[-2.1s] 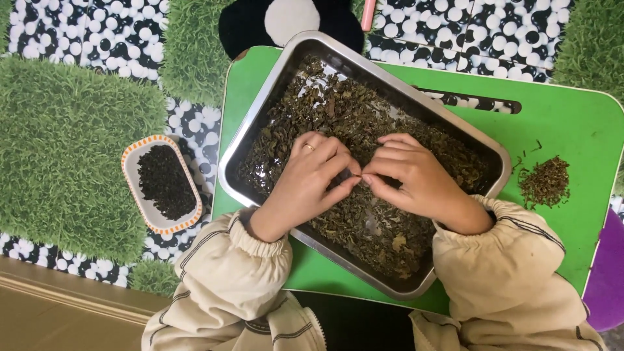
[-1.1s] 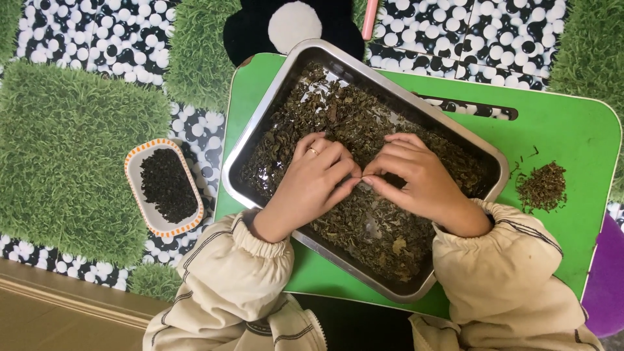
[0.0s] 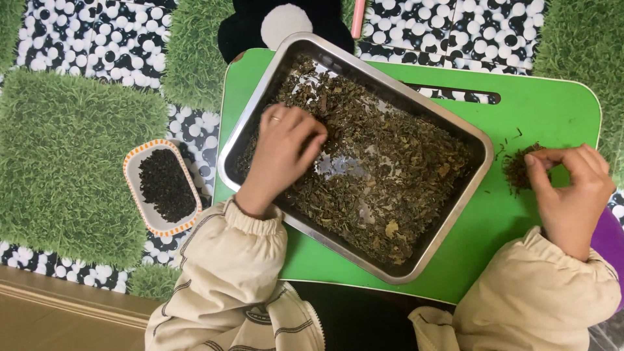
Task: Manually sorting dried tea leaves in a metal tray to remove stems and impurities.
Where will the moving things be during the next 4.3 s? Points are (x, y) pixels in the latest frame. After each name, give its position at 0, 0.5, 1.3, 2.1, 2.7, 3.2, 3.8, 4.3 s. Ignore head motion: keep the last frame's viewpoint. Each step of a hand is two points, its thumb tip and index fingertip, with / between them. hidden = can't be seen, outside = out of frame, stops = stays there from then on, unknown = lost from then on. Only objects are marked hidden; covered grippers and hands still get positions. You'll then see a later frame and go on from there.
left hand: (324, 137)/(322, 133) (293, 119)/(291, 114) (269, 112)/(277, 110) (368, 204)/(371, 163) (373, 215)/(380, 198) (309, 151)/(302, 132) (326, 161)/(319, 154) (340, 161)/(341, 150)
right hand: (531, 154)/(536, 162) (530, 157)/(534, 164) (533, 155)/(535, 155) (482, 156)/(487, 162) (375, 153)/(372, 149) (383, 149)/(381, 147) (372, 207)/(360, 212) (386, 163)/(371, 149)

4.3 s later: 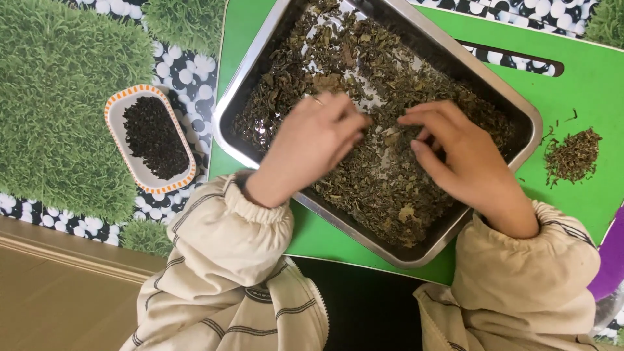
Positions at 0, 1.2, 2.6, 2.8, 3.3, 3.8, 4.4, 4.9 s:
small dried tea stem: hidden hidden (388, 135) (390, 141) (402, 143) outside (611, 156) hidden
left hand: (361, 137)/(363, 123) (361, 135)/(361, 124) (377, 143)/(375, 140) (381, 145)/(379, 142) (396, 147)/(393, 143) (400, 149)/(398, 138) (310, 87)/(305, 87) (311, 153)/(348, 175)
right hand: (417, 145)/(400, 125) (408, 150)/(378, 130) (403, 145)/(397, 142) (399, 147)/(397, 142) (407, 145)/(404, 143) outside (615, 156)/(618, 156) (550, 170)/(552, 158)

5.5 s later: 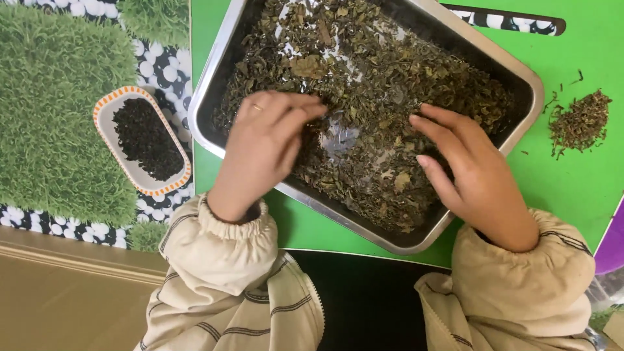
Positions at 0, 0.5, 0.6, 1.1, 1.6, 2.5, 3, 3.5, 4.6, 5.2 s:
left hand: (296, 128)/(321, 108) (351, 164)/(367, 146) (349, 166)/(361, 150) (318, 129)/(324, 119) (314, 136)/(330, 131) (324, 144)/(346, 141) (338, 152)/(354, 142) (364, 171)/(363, 167) (366, 174)/(363, 170) (368, 176)/(364, 172)
right hand: (419, 158)/(415, 118) (406, 168)/(367, 145) (400, 155)/(384, 137) (398, 131)/(389, 121) (417, 172)/(409, 179) (369, 185)/(354, 180) (364, 173)/(374, 182) (375, 171)/(376, 171) (378, 172)/(376, 172) (382, 173)/(380, 173)

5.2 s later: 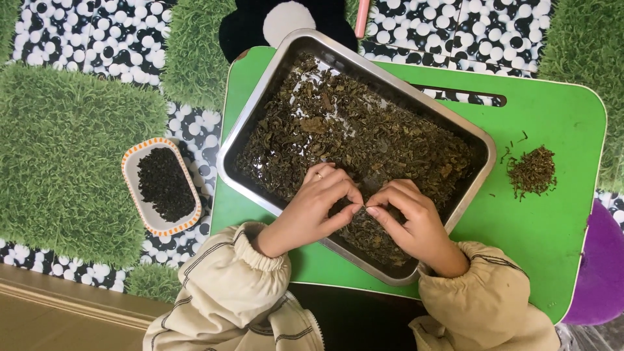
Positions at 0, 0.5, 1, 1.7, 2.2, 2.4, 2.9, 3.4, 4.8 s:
small dried tea leaf with stem: (365, 206) (374, 199) (375, 197) (375, 195) (374, 198) stops
left hand: (359, 209)/(356, 206) (352, 195)/(352, 195) (341, 179)/(341, 183) (350, 190)/(355, 190) (363, 202)/(363, 200) (363, 204)/(363, 201) (369, 208)/(369, 204) (369, 208)/(368, 206) (368, 210)/(366, 209)
right hand: (371, 207)/(369, 207) (379, 200)/(377, 198) (379, 198)/(378, 195) (384, 195)/(378, 190) (381, 199)/(378, 196) stops

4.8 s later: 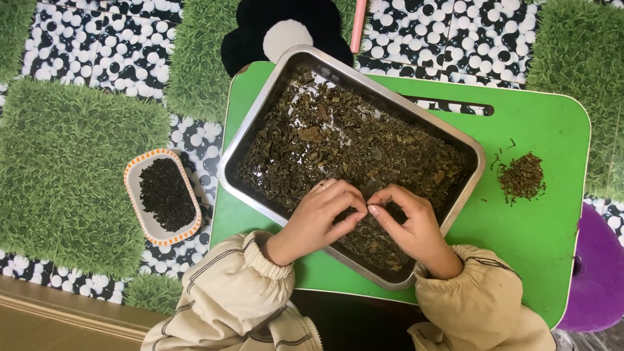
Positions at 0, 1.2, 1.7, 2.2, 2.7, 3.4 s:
left hand: (363, 214)/(362, 214) (355, 203)/(358, 203) (358, 204)/(361, 205) (364, 212)/(364, 210) stops

